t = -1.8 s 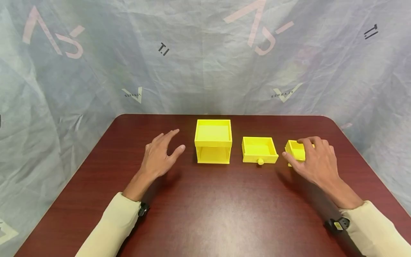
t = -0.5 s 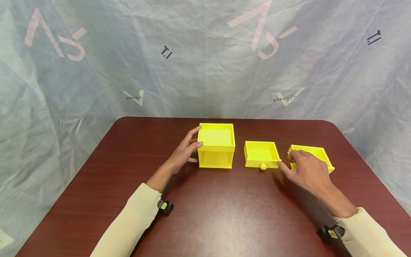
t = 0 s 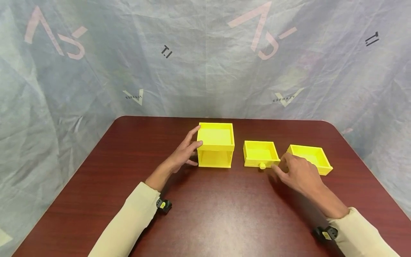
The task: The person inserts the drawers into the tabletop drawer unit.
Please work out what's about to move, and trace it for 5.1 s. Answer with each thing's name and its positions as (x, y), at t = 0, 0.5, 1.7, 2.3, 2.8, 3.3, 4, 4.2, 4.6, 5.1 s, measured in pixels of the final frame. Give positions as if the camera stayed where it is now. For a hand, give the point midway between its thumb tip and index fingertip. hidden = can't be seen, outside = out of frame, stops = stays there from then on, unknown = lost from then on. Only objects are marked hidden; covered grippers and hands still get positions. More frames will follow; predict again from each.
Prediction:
small yellow drawer with knob: (261, 153) (261, 153) (260, 153) (261, 154) (261, 155) (262, 156) (261, 157) (260, 158) (259, 163) (255, 168)
right hand: (279, 167) (275, 172) (262, 166) (262, 165) (263, 166) (262, 167) (260, 169) (260, 171) (259, 175) (256, 180)

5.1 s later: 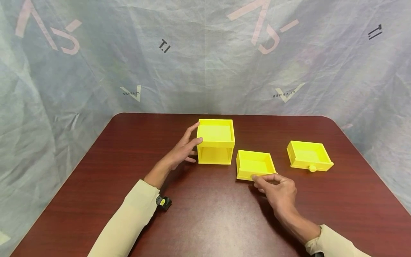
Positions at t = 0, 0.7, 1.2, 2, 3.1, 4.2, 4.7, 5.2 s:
small yellow drawer with knob: (256, 166) (252, 170) (248, 171) (245, 170) (237, 170) (231, 172) (231, 173) (228, 174)
right hand: (257, 177) (252, 182) (248, 186) (244, 185) (236, 187) (231, 188) (230, 189) (228, 190)

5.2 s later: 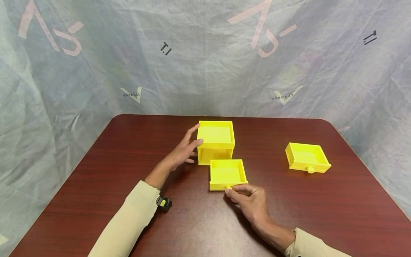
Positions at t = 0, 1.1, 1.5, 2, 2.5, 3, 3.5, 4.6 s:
small yellow drawer with knob: (228, 175) (225, 170) (223, 170) (220, 170) (218, 171) (217, 171) stops
right hand: (228, 191) (224, 185) (223, 185) (221, 187) (219, 186) (217, 186) stops

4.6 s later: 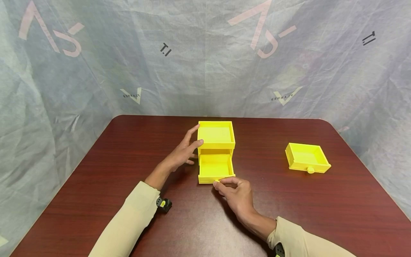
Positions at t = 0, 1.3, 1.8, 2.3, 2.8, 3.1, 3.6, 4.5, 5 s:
small yellow drawer with knob: (216, 168) (216, 166) (216, 164) (215, 162) (215, 161) stops
right hand: (216, 184) (216, 182) (215, 178) (215, 177) (214, 174) (214, 174) (214, 173) (215, 170) (214, 169)

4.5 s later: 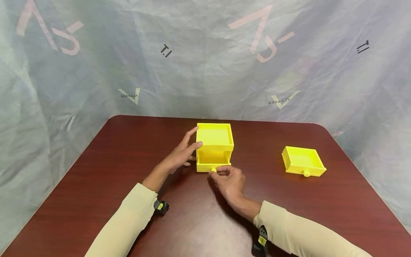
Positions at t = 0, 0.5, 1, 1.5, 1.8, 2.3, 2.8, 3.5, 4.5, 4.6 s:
right hand: (214, 172) (213, 171) (213, 170) (213, 168) (212, 167) (212, 166) (212, 166) (217, 171) (227, 174) (227, 174)

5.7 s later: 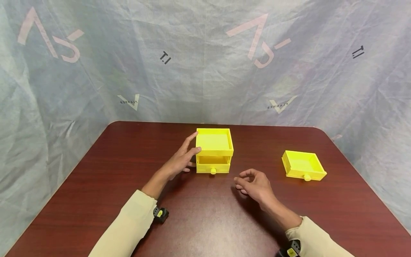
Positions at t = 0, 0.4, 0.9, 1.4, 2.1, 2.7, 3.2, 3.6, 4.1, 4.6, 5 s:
right hand: (238, 179) (241, 177) (244, 177) (256, 177) (267, 177) (272, 177) (276, 177) (279, 177) (285, 178) (290, 179) (295, 180)

